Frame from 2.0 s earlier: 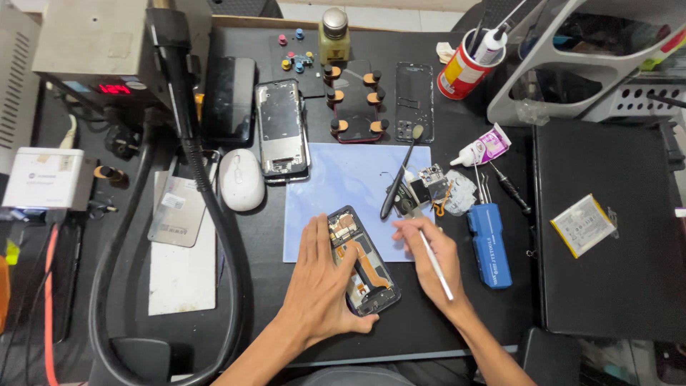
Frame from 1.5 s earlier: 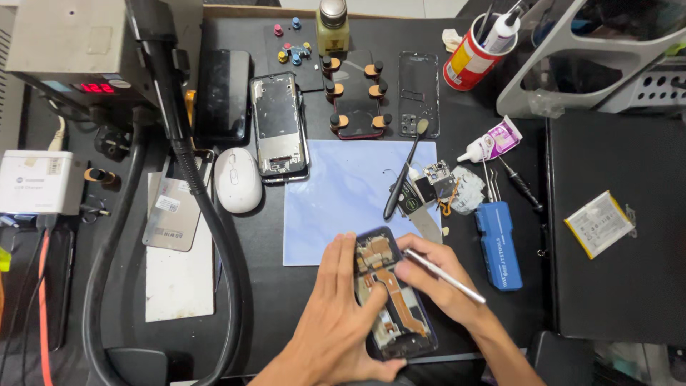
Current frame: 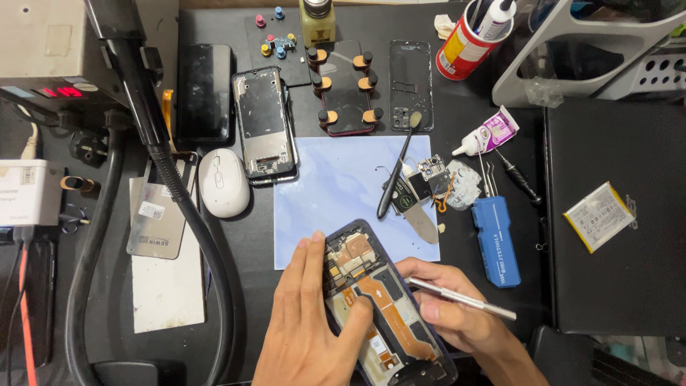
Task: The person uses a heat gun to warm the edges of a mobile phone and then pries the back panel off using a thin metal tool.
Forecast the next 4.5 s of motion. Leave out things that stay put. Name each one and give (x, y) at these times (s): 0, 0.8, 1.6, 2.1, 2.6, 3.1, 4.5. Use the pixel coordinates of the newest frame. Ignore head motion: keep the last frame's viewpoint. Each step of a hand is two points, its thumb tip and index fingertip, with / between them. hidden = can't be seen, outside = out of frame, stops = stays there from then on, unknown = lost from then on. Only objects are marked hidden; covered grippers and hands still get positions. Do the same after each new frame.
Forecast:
opened blue smartphone: (382, 309) (345, 323) (345, 315) (350, 325) (356, 335) (360, 338) (360, 341)
thin silver metal blade tool: (458, 297) (435, 340) (443, 277) (452, 272) (450, 281) (455, 287) (449, 301)
left hand: (364, 318)/(359, 296) (260, 271)/(355, 246) (291, 240)/(366, 266) (299, 247)/(380, 285) (308, 264)/(388, 297) (314, 259)/(398, 319) (320, 262)/(398, 321)
right hand: (426, 305)/(379, 279) (392, 327)/(375, 302) (410, 269)/(405, 252) (411, 269)/(404, 259) (406, 280)/(401, 271) (412, 280)/(405, 275) (398, 291)/(394, 283)

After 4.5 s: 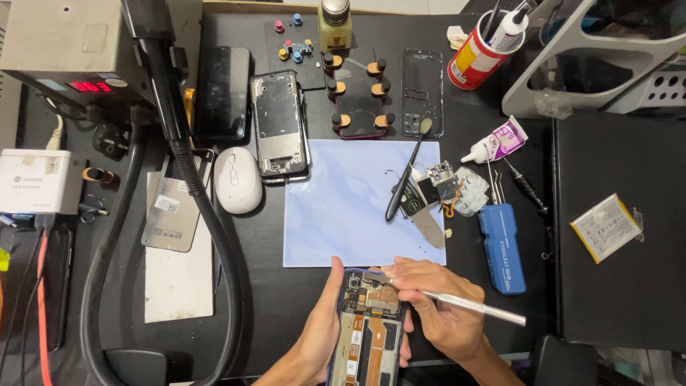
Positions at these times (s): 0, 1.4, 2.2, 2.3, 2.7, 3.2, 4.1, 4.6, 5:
opened blue smartphone: (367, 337) (368, 336) (369, 339) (369, 339) (370, 339) (368, 339) (360, 351) (353, 359) (349, 351)
thin silver metal blade tool: (456, 301) (442, 300) (455, 311) (457, 311) (464, 311) (461, 297) (451, 269) (434, 271) (469, 285)
left hand: (330, 258)/(404, 319) (332, 264)/(409, 291) (329, 259)/(410, 314) (330, 259)/(411, 322) (334, 261)/(404, 325) (340, 259)/(406, 328) (354, 268)/(405, 326) (357, 269)/(392, 324) (342, 258)/(389, 330)
right hand: (406, 289)/(402, 282) (393, 288)/(393, 280) (403, 298)/(402, 288) (408, 294)/(406, 289) (412, 299)/(411, 297) (410, 287)/(408, 286) (419, 280)/(411, 278) (410, 287)/(399, 289) (433, 294)/(420, 286)

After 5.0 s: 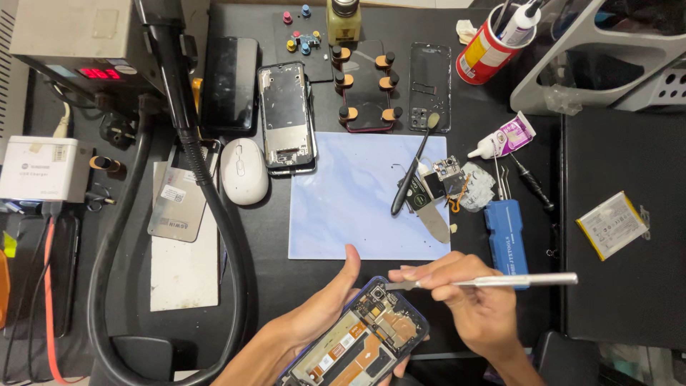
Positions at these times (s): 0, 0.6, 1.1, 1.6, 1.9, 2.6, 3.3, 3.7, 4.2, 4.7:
thin silver metal blade tool: (482, 282) (474, 287) (468, 263) (463, 265) (447, 265) (444, 270) (430, 271) (430, 267) (437, 285) (428, 294)
left hand: (351, 250)/(397, 324) (359, 253)/(400, 313) (359, 254)/(401, 316) (361, 256)/(395, 314) (362, 252)/(400, 318) (359, 237)/(405, 326) (351, 237)/(408, 337) (357, 242)/(421, 343) (357, 239)/(408, 336) (363, 229)/(405, 316)
right hand: (445, 290)/(431, 281) (425, 288)/(420, 280) (431, 273)/(424, 273) (426, 276)/(418, 272) (419, 280)/(410, 277) (408, 289)/(403, 286) (396, 288)/(393, 288) (398, 291)/(393, 286) (398, 309)/(391, 294) (388, 316)/(390, 301)

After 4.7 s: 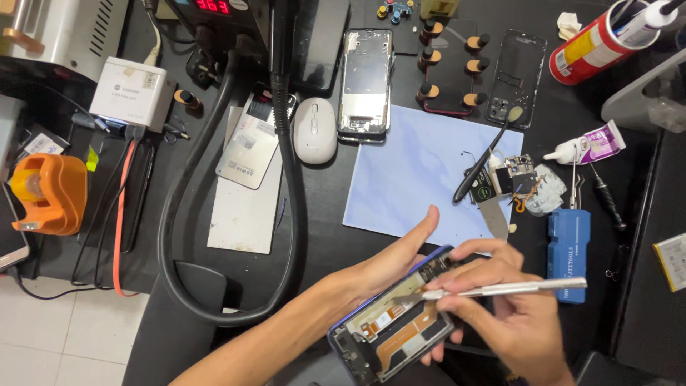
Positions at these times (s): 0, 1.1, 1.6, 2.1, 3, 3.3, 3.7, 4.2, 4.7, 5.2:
opened blue smartphone: (399, 317) (403, 305) (373, 234) (385, 252) (380, 255) (376, 252) (377, 256) (382, 257) stops
thin silver metal blade tool: (493, 289) (479, 321) (561, 327) (544, 331) (476, 346) (475, 344) (465, 341) (459, 344) (465, 334) (461, 340)
left hand: (429, 212)/(458, 307) (425, 194)/(449, 271) (275, 151)/(399, 146) (288, 155)/(412, 150) (283, 165)/(396, 147) (272, 166)/(389, 144) (284, 169)/(392, 153) (292, 169)/(398, 156) (305, 177)/(406, 169) (303, 178)/(400, 164)
right hand: (445, 303)/(449, 289) (426, 310)/(440, 301) (558, 334)/(570, 313) (542, 341)/(542, 316) (469, 358)/(487, 342) (459, 351)/(480, 341) (440, 335)/(458, 330) (431, 344)/(447, 328) (441, 325)/(460, 318) (429, 331)/(448, 320)

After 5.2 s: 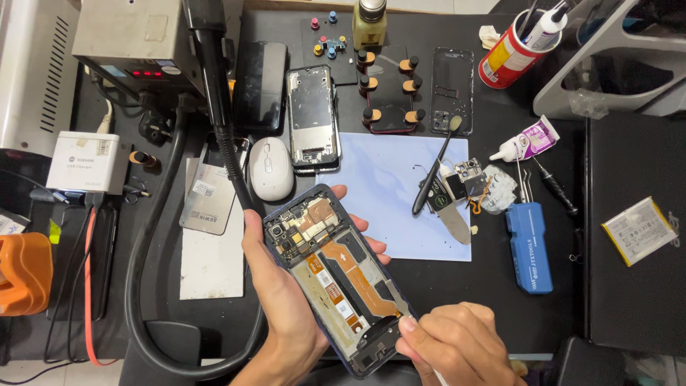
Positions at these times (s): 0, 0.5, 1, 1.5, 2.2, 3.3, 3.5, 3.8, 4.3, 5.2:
opened blue smartphone: (338, 279) (346, 285) (346, 286) (348, 262) (352, 253) (356, 254) stops
thin silver metal blade tool: (422, 343) (425, 336) (434, 354) (437, 331) (411, 319) (408, 307) (412, 316) (412, 317) (412, 321) (407, 305)
left hand: (247, 216)/(341, 187) (259, 216)/(354, 194) (248, 215)/(351, 191) (285, 204)/(354, 196) (351, 206)/(355, 191) stops
right hand: (394, 340)/(406, 326) (407, 335)/(418, 323) (412, 361)/(426, 347) (401, 306)/(411, 291) (387, 291)/(395, 284) (387, 278)/(393, 272) (389, 285)/(396, 280) (388, 289)/(397, 282) (390, 291)/(398, 284) (387, 278)/(394, 273)

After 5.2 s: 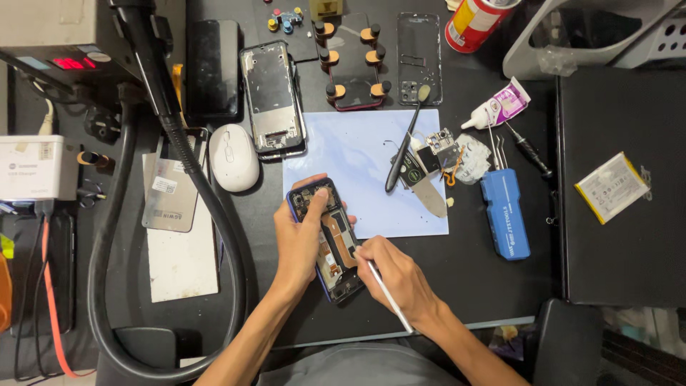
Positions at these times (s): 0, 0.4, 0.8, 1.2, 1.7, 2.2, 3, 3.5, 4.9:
opened blue smartphone: (330, 241) (331, 242) (329, 242) (326, 243) (328, 241) (328, 242) (327, 241) (329, 243) (333, 279)
thin silver metal blade tool: (384, 288) (386, 294) (383, 286) (380, 283) (380, 281) (377, 275) (372, 266) (374, 268) (391, 270)
left hand: (323, 192)/(328, 178) (325, 192)/(328, 178) (323, 191)/(329, 178) (322, 192)/(327, 178) (320, 192)/(324, 178) (321, 191)/(326, 178) (320, 191)/(325, 178) (325, 192)/(330, 178) (317, 209)/(337, 183)
right hand: (363, 263)/(369, 257) (361, 263)/(368, 260) (357, 256)/(363, 252) (353, 252)/(360, 248) (355, 251)/(361, 246) (352, 242)/(358, 239) (347, 241)/(353, 236) (347, 238)/(357, 233) (368, 244)/(371, 227)

